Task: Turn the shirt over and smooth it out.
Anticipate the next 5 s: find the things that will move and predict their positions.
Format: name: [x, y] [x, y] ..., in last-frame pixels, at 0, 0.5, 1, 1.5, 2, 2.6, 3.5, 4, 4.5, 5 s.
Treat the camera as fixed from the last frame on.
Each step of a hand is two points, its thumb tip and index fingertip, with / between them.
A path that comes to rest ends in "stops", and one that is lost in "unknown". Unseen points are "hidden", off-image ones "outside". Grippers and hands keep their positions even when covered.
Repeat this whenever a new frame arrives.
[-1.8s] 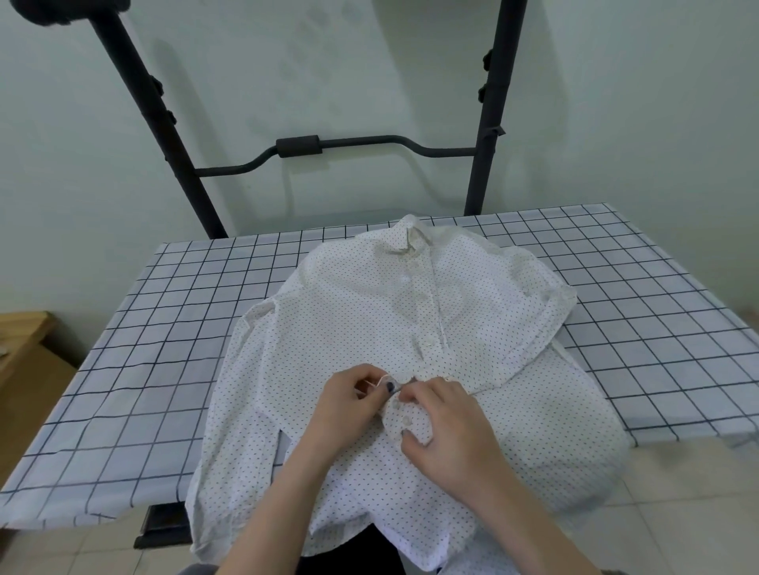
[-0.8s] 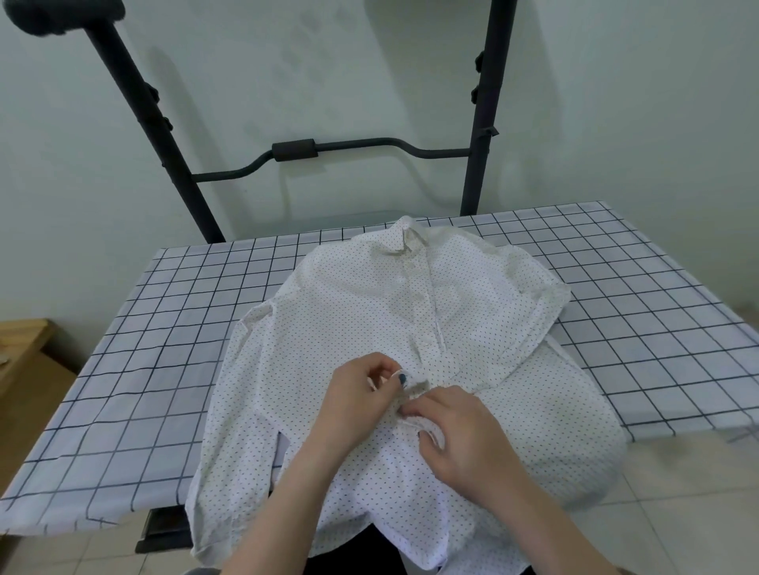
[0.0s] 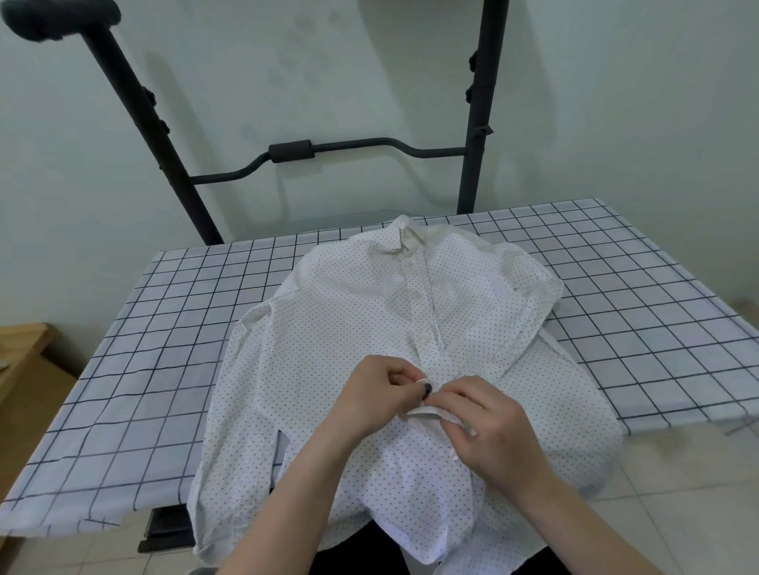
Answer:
white polka-dot shirt: [407, 375] [407, 373] [406, 373] [407, 373] [412, 374] [416, 375] [423, 375] stops
left hand: [424, 383]/[428, 390] [428, 390]/[429, 397] [430, 393]/[439, 393] [427, 380]/[436, 383] [256, 377]/[234, 351] [302, 337]/[312, 331] [385, 355]/[367, 374] [415, 380]/[404, 390] [424, 374]/[409, 396] [419, 386]/[413, 406]
right hand: [441, 408]/[429, 396] [436, 409]/[426, 400] [431, 404]/[426, 390] [431, 392]/[419, 386] [394, 408]/[387, 404] [299, 433]/[306, 414] [396, 397]/[409, 378] [428, 388]/[424, 379] [434, 385]/[429, 377] [436, 391]/[422, 389]

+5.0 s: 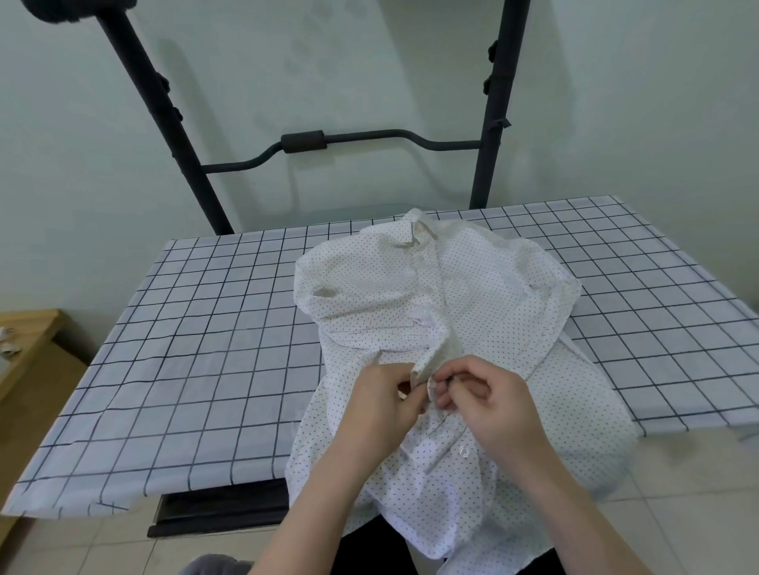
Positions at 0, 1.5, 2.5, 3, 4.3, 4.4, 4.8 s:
white polka-dot shirt: [441, 368] [441, 367] [440, 363] [439, 359] [434, 341] [438, 340] [445, 295]
left hand: [431, 381]/[425, 401] [414, 380]/[411, 405] [415, 386]/[418, 397] [378, 253]/[381, 260] [369, 260]/[330, 288] [362, 279]/[331, 286] [314, 200]/[309, 207]
right hand: [449, 386]/[435, 384] [424, 391]/[428, 394] [434, 395]/[428, 398] [402, 292]/[411, 279] [487, 239]/[488, 231] [491, 222]/[492, 212] [545, 106]/[550, 96]

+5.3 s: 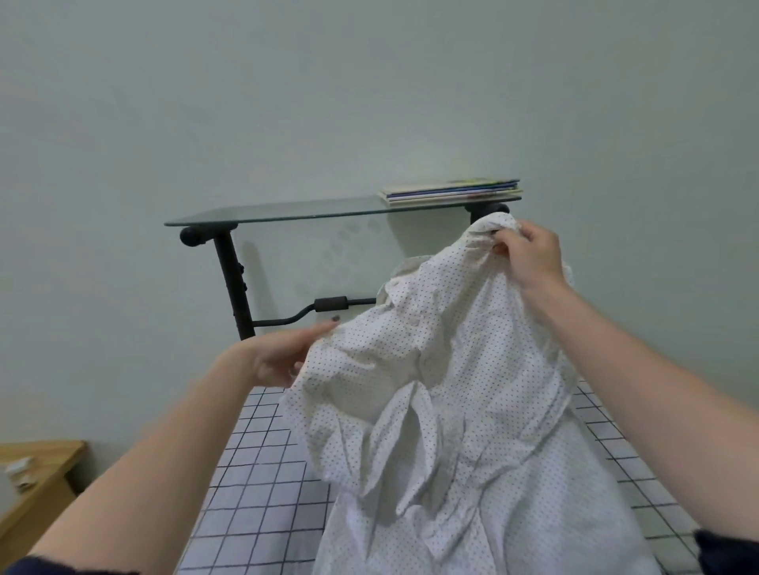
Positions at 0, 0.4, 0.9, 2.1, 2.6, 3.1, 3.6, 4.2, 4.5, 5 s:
white polka-dot shirt: [451, 415] [457, 407] [427, 379] [420, 362] [411, 299] [425, 323] [401, 287] [399, 349] [394, 406] [395, 433]
left hand: [340, 326]/[331, 355] [331, 334]/[322, 336] [296, 240]/[280, 227] [303, 259]/[321, 248] [247, 180]/[263, 177] [213, 143]/[246, 138] [246, 127]/[279, 123] [280, 324]/[292, 346] [286, 422]/[262, 453] [284, 534]/[256, 559]
right hand: [497, 233]/[487, 234] [510, 211]/[498, 205] [508, 224]/[506, 213] [489, 235]/[478, 243] [542, 150]/[542, 155] [568, 92]/[550, 101] [516, 120]/[510, 132] [512, 356]/[504, 367] [494, 428]/[490, 444] [534, 496]/[522, 479]

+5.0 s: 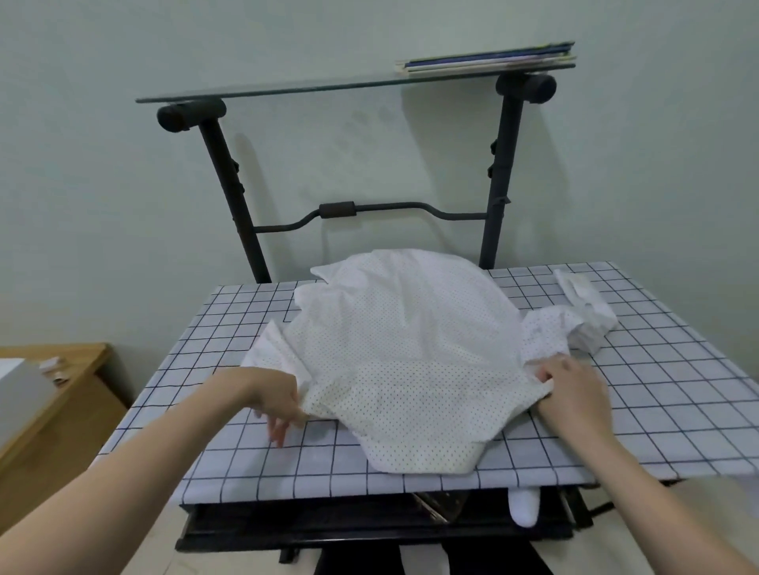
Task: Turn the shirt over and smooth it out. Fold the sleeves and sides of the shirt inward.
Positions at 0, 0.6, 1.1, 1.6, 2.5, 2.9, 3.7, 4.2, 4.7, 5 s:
white polka-dot shirt: [409, 338] [420, 349] [417, 374] [415, 377] [419, 381] [422, 375] [420, 379] [415, 376] [437, 361] [430, 379]
left hand: [302, 425]/[276, 445] [369, 450]/[403, 421] [435, 405]/[440, 409] [513, 470]/[538, 437] [569, 444]/[587, 417] [569, 446]/[594, 432] [596, 390]/[610, 392] [594, 407]/[602, 379] [568, 372]/[580, 368] [397, 375]/[399, 370]
right hand: [545, 398]/[535, 382] [518, 392]/[522, 375] [562, 381]/[576, 405] [586, 378]/[590, 383] [603, 299]/[587, 317] [625, 258]/[647, 238] [622, 327]/[645, 311] [608, 299]/[605, 290] [585, 235]/[576, 233] [472, 391]/[456, 374]

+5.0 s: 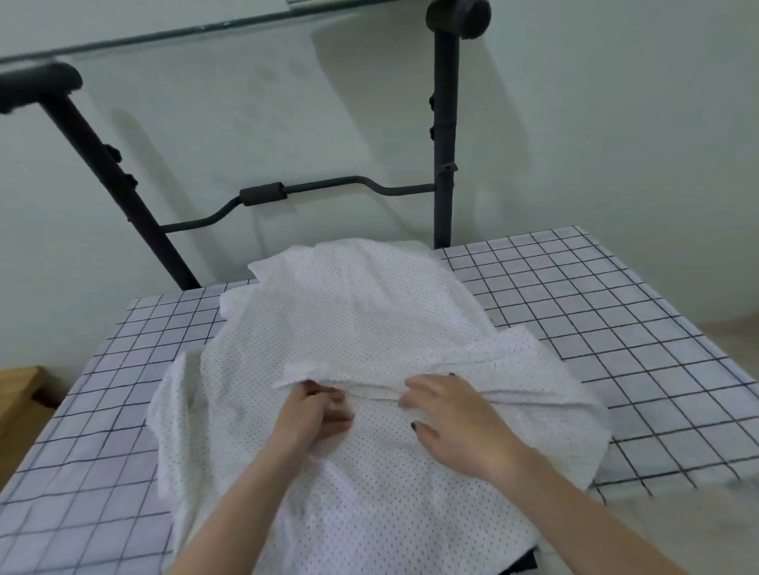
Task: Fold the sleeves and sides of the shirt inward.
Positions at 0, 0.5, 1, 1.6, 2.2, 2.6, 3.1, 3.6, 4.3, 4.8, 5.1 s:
white polka-dot shirt: [368, 401] [371, 406] [363, 416] [355, 413] [363, 412] [361, 412] [348, 413] [358, 410] [351, 412] [347, 421] [352, 422]
left hand: [330, 397]/[334, 390] [307, 390]/[300, 358] [254, 436]/[267, 417] [192, 399]/[167, 374] [93, 415]/[98, 418] [150, 371]/[152, 371] [81, 319]/[97, 346] [266, 448]/[253, 463] [215, 456]/[211, 421] [170, 468]/[181, 435] [158, 474]/[181, 437]
right hand: [413, 415]/[396, 393] [489, 409]/[483, 376] [495, 410]/[471, 418] [325, 456]/[310, 424] [281, 478]/[266, 451] [281, 483]/[266, 457] [276, 481]/[260, 452] [242, 368]/[288, 321] [407, 354]/[402, 347] [413, 382]/[400, 352] [410, 382]/[402, 369]

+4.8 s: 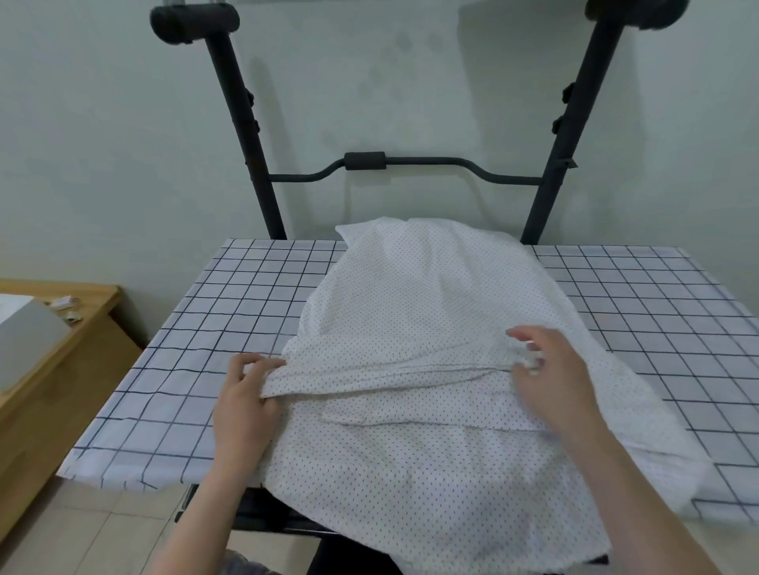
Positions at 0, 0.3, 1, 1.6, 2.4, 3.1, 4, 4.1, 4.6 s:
white polka-dot shirt: [445, 385] [443, 388] [449, 389] [444, 365] [438, 344] [440, 321] [447, 369] stops
left hand: [272, 392]/[286, 365] [262, 395]/[283, 367] [320, 388]/[318, 375] [347, 275]/[330, 264] [355, 239]/[353, 240] [335, 216]/[339, 206] [304, 292]/[311, 286] [314, 280]/[313, 279] [321, 261]/[319, 269]
right hand: [515, 363]/[507, 332] [504, 363]/[495, 350] [570, 378]/[556, 350] [536, 278]/[536, 266] [501, 231]/[508, 239] [541, 223]/[533, 209] [543, 305]/[554, 316] [540, 271]/[554, 301] [561, 262]/[547, 265]

